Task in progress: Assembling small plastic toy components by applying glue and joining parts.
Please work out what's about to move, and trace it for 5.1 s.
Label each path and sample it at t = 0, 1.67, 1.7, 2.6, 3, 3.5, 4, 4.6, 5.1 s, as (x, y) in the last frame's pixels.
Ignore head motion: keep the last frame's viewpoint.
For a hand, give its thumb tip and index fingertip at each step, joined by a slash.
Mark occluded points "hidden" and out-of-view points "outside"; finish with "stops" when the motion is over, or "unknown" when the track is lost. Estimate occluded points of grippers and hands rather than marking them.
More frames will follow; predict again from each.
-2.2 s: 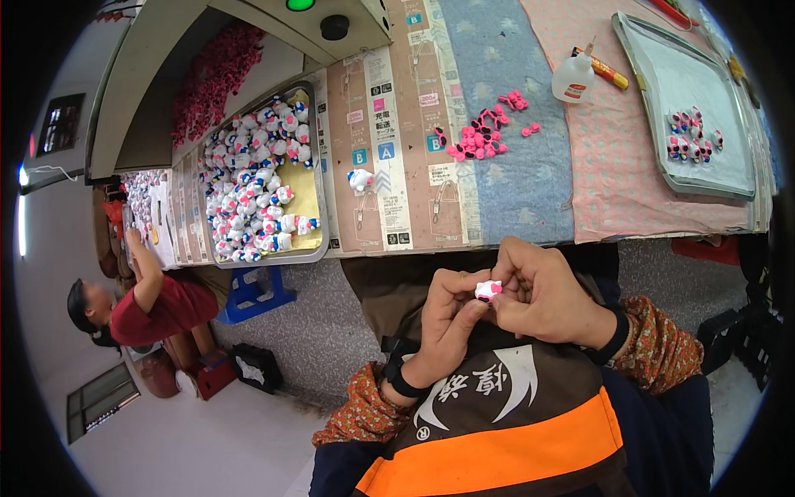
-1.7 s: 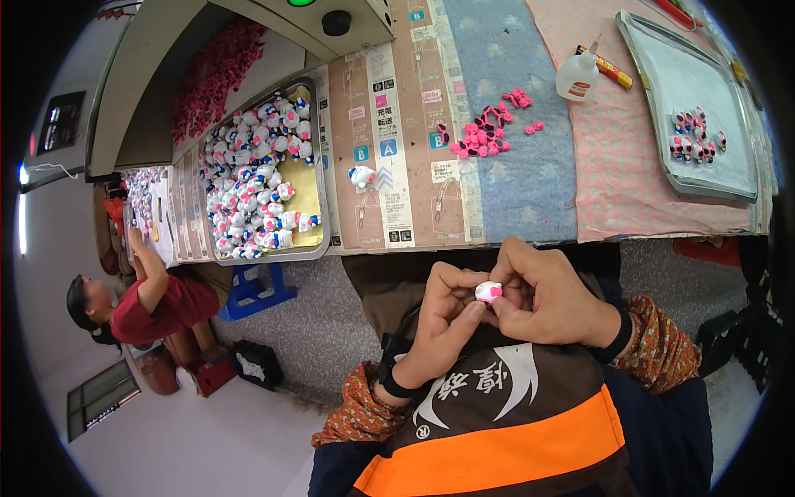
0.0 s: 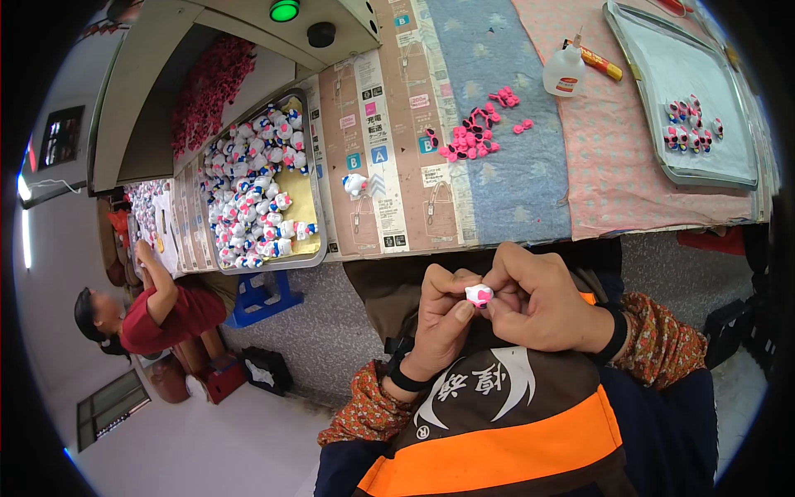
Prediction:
white cat figurine with pink sunglasses: (479, 296) (485, 283) (484, 284) (490, 288) (660, 158) (677, 117) hidden hidden hidden
white cat figurine with pink bow: (354, 186) (354, 186) (354, 186) (354, 186) (354, 186) (354, 186) (359, 182) (465, 246) (476, 264)
small plastic glue bottle: (563, 73) (563, 73) (563, 73) (563, 73) (563, 73) (563, 73) (566, 70) (576, 276) (555, 318)
left hand: (469, 306)/(462, 287) (476, 297)/(474, 264) (476, 298)/(471, 264) (479, 297)/(474, 285) (471, 264)/(478, 246) (348, 220)/(351, 208) (361, 193)/(355, 170) (472, 266)/(464, 226) (486, 282)/(471, 248)
right hand: (492, 307)/(503, 291) (496, 291)/(491, 275) (497, 293)/(490, 275) (500, 302)/(500, 283) (667, 173)/(666, 164) (674, 131)/(675, 100) (572, 82)/(567, 56) (567, 299)/(572, 240) (541, 326)/(542, 293)

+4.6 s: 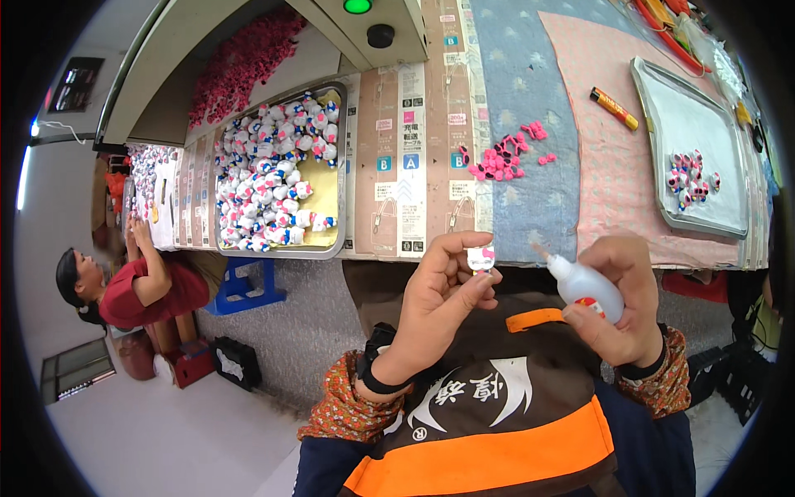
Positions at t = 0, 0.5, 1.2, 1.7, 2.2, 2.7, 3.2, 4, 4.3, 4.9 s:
white cat figurine with pink bow: (481, 258) (487, 278) (489, 286) (483, 285) (484, 286) (487, 285) (486, 282) (466, 277) (467, 276) (460, 278)
small plastic glue bottle: (586, 291) (562, 328) (551, 330) (561, 326) (567, 322) (604, 195) (599, 129) (574, 165) (590, 137) (558, 93)
left hand: (486, 277)/(481, 241) (494, 296)/(483, 262) (494, 305)/(485, 271) (486, 300)/(487, 270) (486, 302)/(486, 272) (490, 302)/(486, 268) (491, 298)/(491, 265) (467, 291)/(466, 257) (470, 292)/(469, 255) (463, 290)/(462, 258)
right hand: (573, 313)/(584, 260) (545, 338)/(553, 305) (536, 334)/(544, 304) (544, 336)/(551, 305) (548, 331)/(556, 299) (601, 207)/(603, 167) (604, 137)/(609, 105) (589, 177)/(571, 144) (592, 149)/(590, 118) (577, 112)/(582, 91)

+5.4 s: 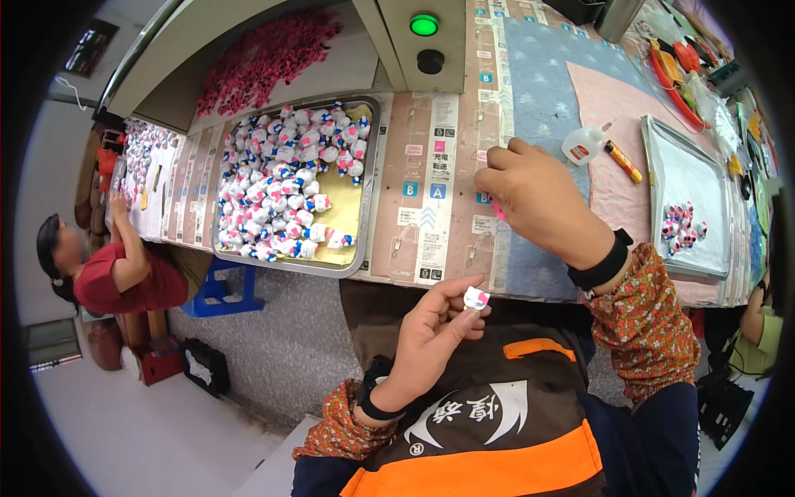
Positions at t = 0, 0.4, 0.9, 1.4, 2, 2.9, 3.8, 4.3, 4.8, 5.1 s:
white cat figurine with pink bow: (476, 299) (470, 296) (489, 301) (499, 309) (493, 320) (497, 332) stops
tiny pink toy sunglasses: (493, 203) (497, 214) (496, 315) (497, 318) (494, 327) (498, 342) (493, 337) stops
left hand: (474, 311)/(476, 278) (466, 308)/(468, 275) (489, 317)/(481, 282) (492, 328)/(488, 294) (485, 331)/(486, 306) (487, 338)/(489, 317) (483, 338)/(486, 315) (484, 336)/(486, 313) (488, 345)/(489, 323) (487, 345)/(488, 322)
right hand: (505, 194)/(494, 189) (512, 221)/(508, 212) (513, 321)/(513, 308) (517, 322)/(525, 309) (510, 331)/(520, 313) (510, 334)/(517, 324) (498, 339)/(512, 333) (499, 340)/(511, 329) stops

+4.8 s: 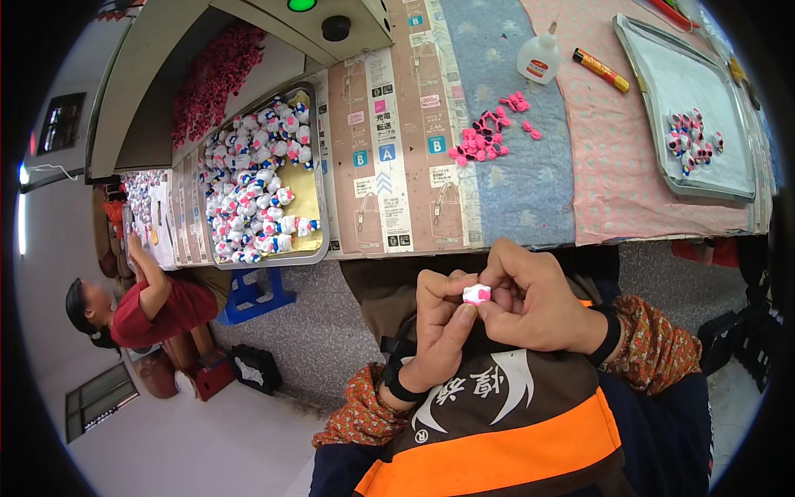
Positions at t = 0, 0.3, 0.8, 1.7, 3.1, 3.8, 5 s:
white cat figurine with pink bow: (476, 294) (476, 294) (472, 295) (477, 301) (475, 288) (483, 280) (717, 137)
tiny pink toy sunglasses: (475, 302) (474, 303) (474, 305) hidden hidden (489, 280) hidden
left hand: (471, 310)/(466, 286) (470, 310)/(465, 285) (462, 309)/(464, 283) (466, 312)/(465, 294) (465, 299)/(464, 274) (481, 300)/(477, 266) (422, 258)/(433, 238)
right hand: (480, 310)/(496, 292) (482, 310)/(497, 292) (485, 312)/(495, 293) (487, 314)/(501, 300) (481, 303)/(493, 287) (497, 282)/(485, 272) (713, 138)/(718, 142)

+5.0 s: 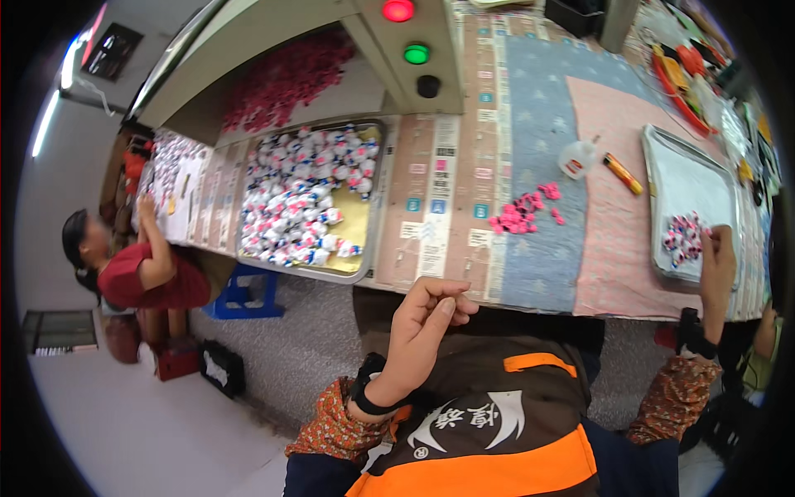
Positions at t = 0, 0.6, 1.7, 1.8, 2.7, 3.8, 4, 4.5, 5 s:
small plastic glue bottle: (578, 158) (578, 158) (590, 197) (580, 244) (543, 361) (543, 356) (546, 356) (600, 268) (546, 355)
white cat figurine with pink bow: hidden hidden (379, 238) (424, 266) (483, 320) stops
left hand: (449, 301)/(460, 287) (324, 223)/(326, 211) (381, 253)/(364, 227) (429, 278)/(416, 240) (492, 337)/(480, 309) (490, 338)/(484, 312) (489, 340)/(484, 313) (488, 343)/(490, 312) (491, 340)/(484, 308)
right hand: (705, 233)/(709, 237) (626, 206)/(631, 165) (593, 203)/(585, 184) (582, 257)/(571, 226) (532, 370)/(538, 346) (531, 365)/(539, 341) (535, 364)/(540, 339) (601, 271)/(598, 243) (531, 364)/(538, 337)

